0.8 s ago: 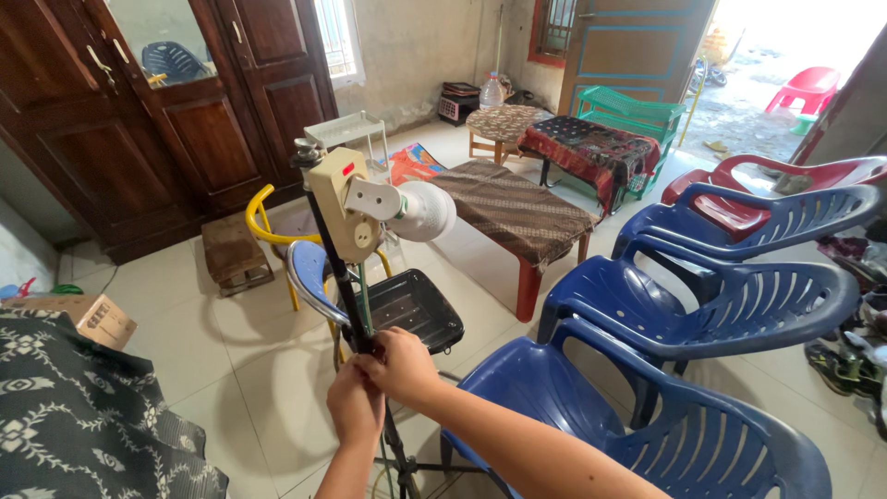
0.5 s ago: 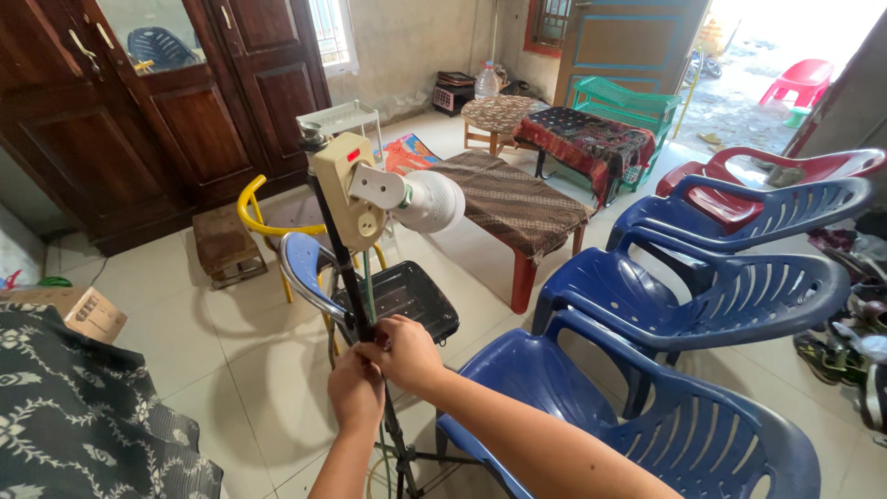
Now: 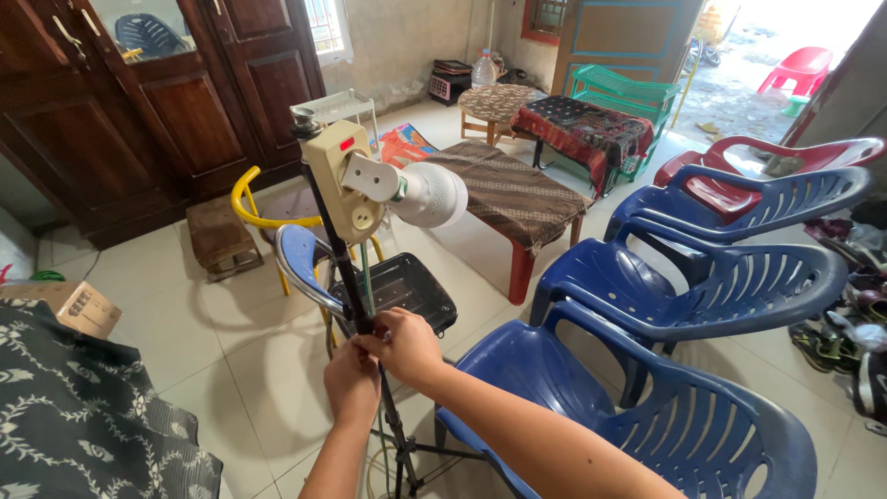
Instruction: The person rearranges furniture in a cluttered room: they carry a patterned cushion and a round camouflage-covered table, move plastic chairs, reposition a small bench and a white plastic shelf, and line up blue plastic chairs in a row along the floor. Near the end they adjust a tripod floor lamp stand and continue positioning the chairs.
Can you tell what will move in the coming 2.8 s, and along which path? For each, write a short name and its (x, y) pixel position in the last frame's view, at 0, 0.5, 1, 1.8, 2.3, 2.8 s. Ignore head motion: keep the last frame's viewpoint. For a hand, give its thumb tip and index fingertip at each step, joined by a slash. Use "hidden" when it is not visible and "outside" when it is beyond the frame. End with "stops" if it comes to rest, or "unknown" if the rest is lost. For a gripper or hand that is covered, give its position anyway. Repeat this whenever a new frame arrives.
black tripod lamp stand with white bulb: (358, 308) (349, 311) (380, 332) stops
left hand: (369, 349)/(367, 338) (378, 354)/(345, 346) (417, 372)/(356, 379) (493, 434)/(433, 436) (618, 481)/(558, 469) (742, 493)/(686, 464)
right hand: (356, 340)/(373, 333) (403, 349)/(408, 333) (488, 342)/(490, 317) (560, 371)/(563, 345) (674, 423)/(668, 404) (720, 462)/(694, 432)

